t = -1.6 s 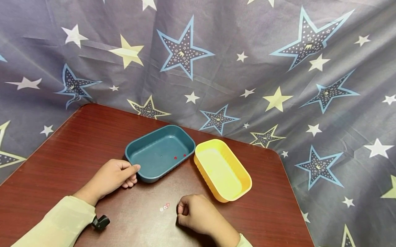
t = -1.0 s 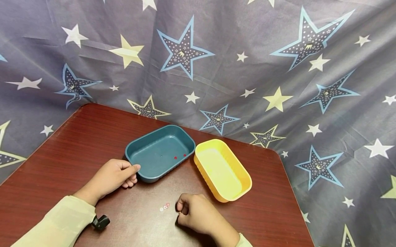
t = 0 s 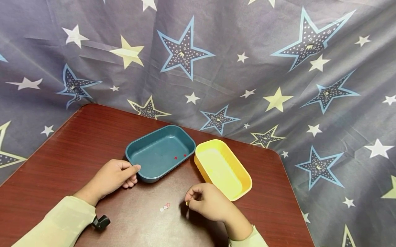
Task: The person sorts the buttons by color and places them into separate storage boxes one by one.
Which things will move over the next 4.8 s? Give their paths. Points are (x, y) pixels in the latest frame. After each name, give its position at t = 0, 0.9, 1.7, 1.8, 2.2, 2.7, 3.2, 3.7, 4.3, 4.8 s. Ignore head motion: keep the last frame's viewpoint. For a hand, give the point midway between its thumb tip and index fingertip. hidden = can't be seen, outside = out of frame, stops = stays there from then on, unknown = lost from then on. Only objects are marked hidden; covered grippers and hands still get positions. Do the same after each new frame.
small yellow button: (187, 203) (198, 183) (209, 171) (210, 170) (212, 168) (212, 167) (211, 168) (210, 171) hidden hidden
right hand: (185, 202) (196, 182) (206, 169) (207, 168) (209, 166) (210, 166) (208, 168) (209, 168) (212, 166) (206, 171)

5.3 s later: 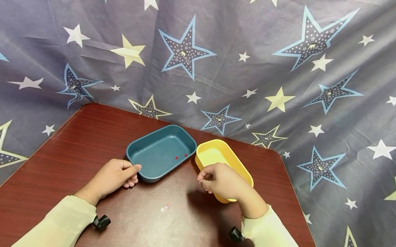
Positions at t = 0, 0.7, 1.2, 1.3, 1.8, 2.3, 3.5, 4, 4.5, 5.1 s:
small red button: (168, 207) (168, 207) hidden hidden hidden hidden (174, 198) (176, 195) (178, 190) (180, 184)
right hand: (196, 183) (176, 203) (164, 210) (163, 209) (162, 204) (164, 206) (170, 197) (173, 193) (176, 189) (177, 182)

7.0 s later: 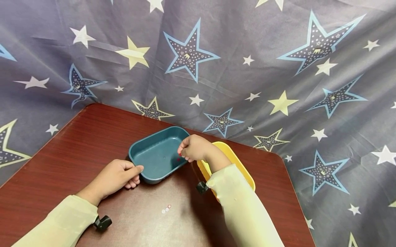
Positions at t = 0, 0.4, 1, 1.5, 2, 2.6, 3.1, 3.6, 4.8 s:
small red button: (180, 155) (180, 155) (179, 163) stops
right hand: (177, 153) (177, 152) (177, 154) (179, 156) (180, 170) (173, 191) (167, 205) stops

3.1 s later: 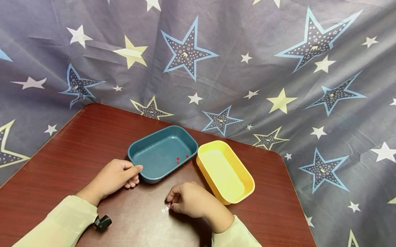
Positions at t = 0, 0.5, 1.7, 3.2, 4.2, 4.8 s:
small red button: (169, 205) hidden hidden (172, 197) (186, 173) (188, 163)
right hand: (166, 204) (165, 208) (167, 206) (168, 196) (182, 172) (184, 161)

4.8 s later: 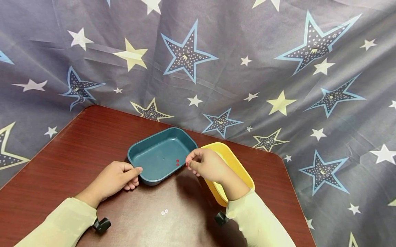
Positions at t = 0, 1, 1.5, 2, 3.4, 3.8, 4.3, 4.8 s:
small red button: (187, 165) (184, 154) (182, 153) hidden (186, 160) stops
right hand: (184, 163) (180, 152) (178, 151) (179, 151) (175, 191) (168, 202) (162, 210) (162, 211)

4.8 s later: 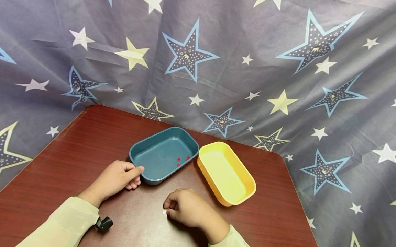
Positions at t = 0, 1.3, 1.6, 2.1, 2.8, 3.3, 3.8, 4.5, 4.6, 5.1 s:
small red button: hidden hidden hidden (171, 205) (178, 195) (184, 185) (187, 175) (188, 164) (188, 163) (187, 157)
right hand: (164, 209) (166, 210) (164, 207) (168, 202) (176, 194) (181, 183) (184, 174) (185, 163) (185, 161) (184, 155)

